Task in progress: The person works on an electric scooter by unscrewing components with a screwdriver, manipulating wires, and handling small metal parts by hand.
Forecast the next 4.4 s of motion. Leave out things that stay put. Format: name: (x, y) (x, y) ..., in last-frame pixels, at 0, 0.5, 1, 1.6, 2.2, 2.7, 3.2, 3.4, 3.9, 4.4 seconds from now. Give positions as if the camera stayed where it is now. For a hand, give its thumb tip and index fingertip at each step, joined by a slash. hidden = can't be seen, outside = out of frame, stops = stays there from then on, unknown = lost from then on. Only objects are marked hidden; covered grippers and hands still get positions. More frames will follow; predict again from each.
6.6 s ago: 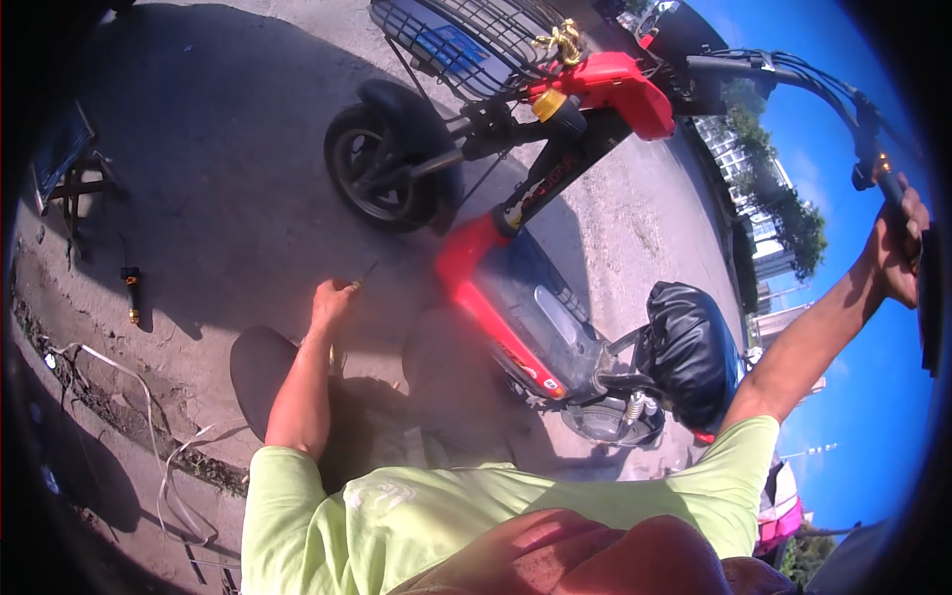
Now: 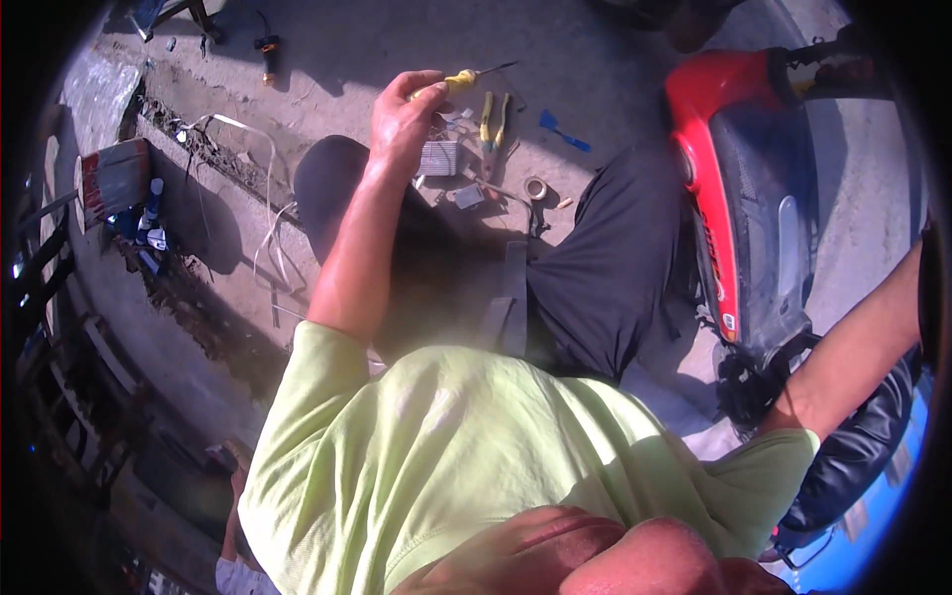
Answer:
yellow-handled screwdriver: (461, 79) (455, 88) (432, 100) (475, 83) (489, 86) (494, 88) (496, 95) (522, 97) (849, 137) hidden
small metal screw: hidden hidden hidden (584, 72) (598, 76) (605, 82) (607, 90) (637, 87) hidden hidden
left hand: (446, 85)/(444, 78) (433, 98)/(434, 88) (409, 114)/(412, 103) (421, 89)/(430, 78) (429, 91)/(438, 81) (432, 87)/(442, 81) (446, 97)/(449, 84) (465, 108)/(469, 101) (771, 158)/(787, 92) unknown

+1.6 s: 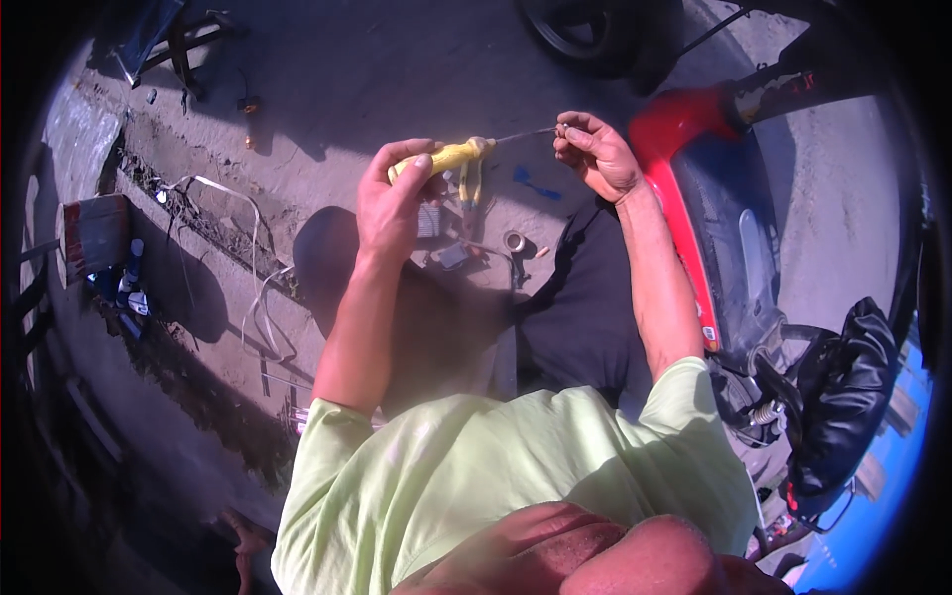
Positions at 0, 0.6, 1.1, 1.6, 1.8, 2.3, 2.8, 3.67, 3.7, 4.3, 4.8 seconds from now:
yellow-handled screwdriver: (470, 149) (484, 151) (487, 153) (491, 160) (512, 160) (790, 160) hidden hidden hidden hidden hidden
small metal screw: (559, 129) (573, 133) (579, 138) (581, 145) (609, 140) (858, 132) hidden hidden hidden hidden hidden
left hand: (423, 156)/(428, 145) (431, 158)/(437, 147) (432, 154)/(439, 148) (447, 163)/(447, 150) (464, 173)/(465, 165) (731, 194)/(741, 145) unknown
right hand: (570, 130)/(560, 118) (581, 136)/(575, 126) (585, 141)/(580, 130) (584, 148)/(577, 138) (616, 145)/(607, 132) (856, 145)/(845, 119) unknown

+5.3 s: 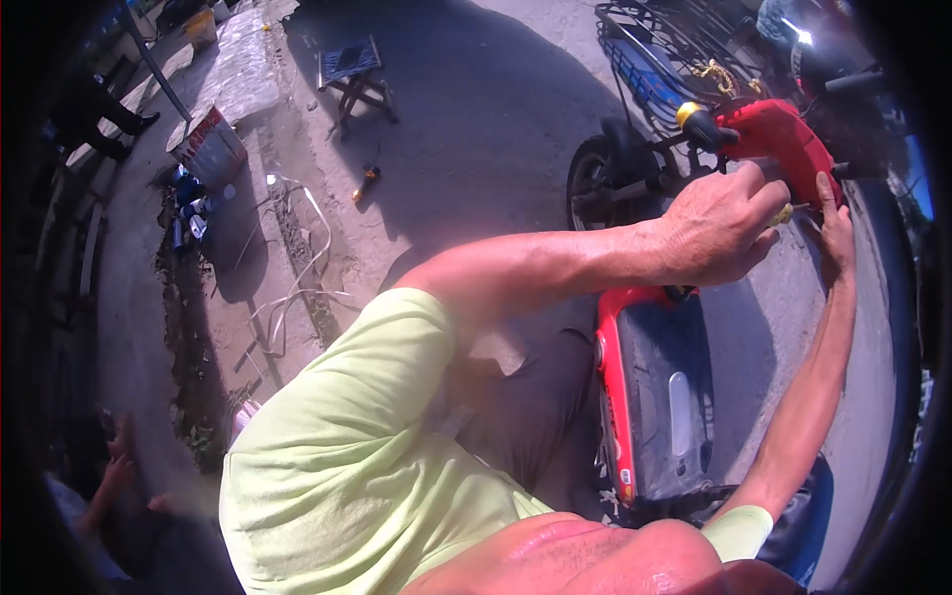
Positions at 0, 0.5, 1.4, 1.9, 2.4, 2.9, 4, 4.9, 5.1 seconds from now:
left hand: (755, 238)/(769, 197) (759, 229)/(764, 204) (766, 244)/(770, 211) (765, 240)/(768, 215) (758, 242)/(762, 232) (755, 242)/(756, 216) (756, 249)/(748, 228) (758, 241)/(761, 223) (762, 226)/(761, 202)
right hand: (816, 176)/(801, 179) (799, 180)/(800, 171) stops

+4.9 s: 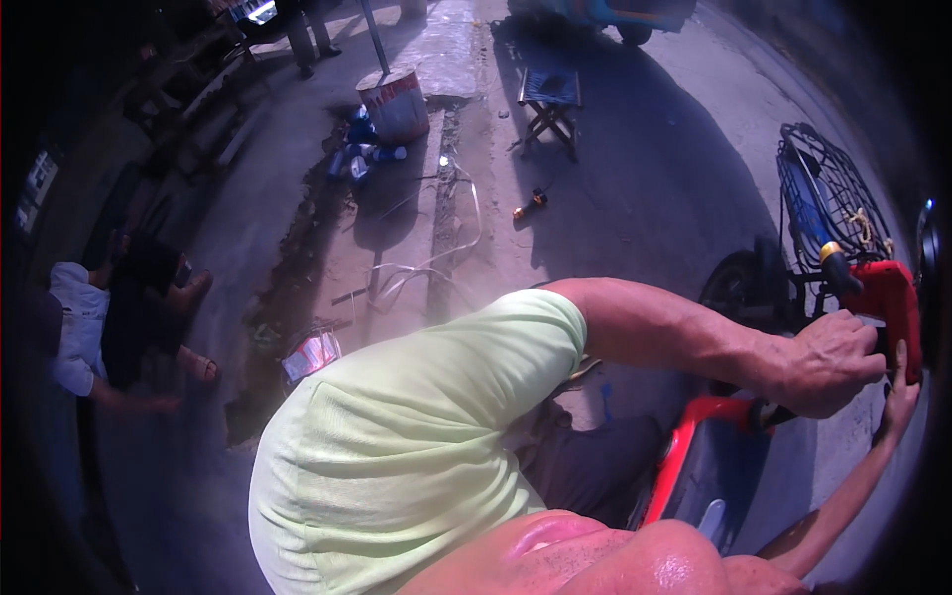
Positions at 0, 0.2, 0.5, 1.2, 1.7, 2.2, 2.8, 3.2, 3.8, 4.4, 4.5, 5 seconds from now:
left hand: (852, 390)/(861, 372) (861, 375)/(868, 352) (860, 378)/(862, 380) (855, 374)/(861, 362) (875, 352)/(871, 349) (872, 372)/(876, 353) (870, 363)/(867, 355) (850, 372)/(855, 362) (851, 374)/(851, 364) (849, 375)/(853, 358) (856, 373)/(857, 361) (851, 385)/(862, 365)

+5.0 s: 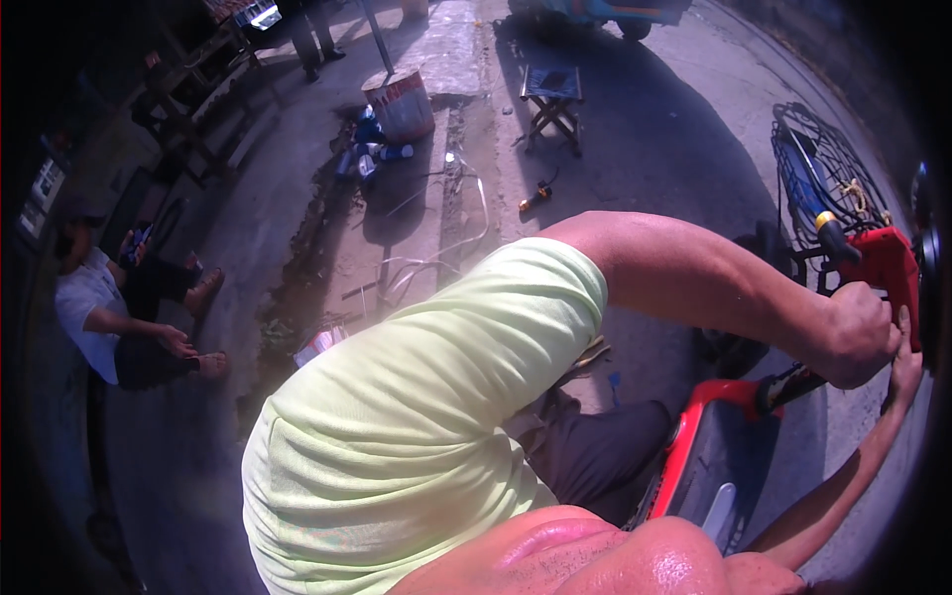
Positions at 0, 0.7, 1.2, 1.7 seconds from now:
left hand: (856, 355)/(867, 336) (863, 346)/(866, 332) (861, 363)/(868, 345) (869, 333)/(866, 338)

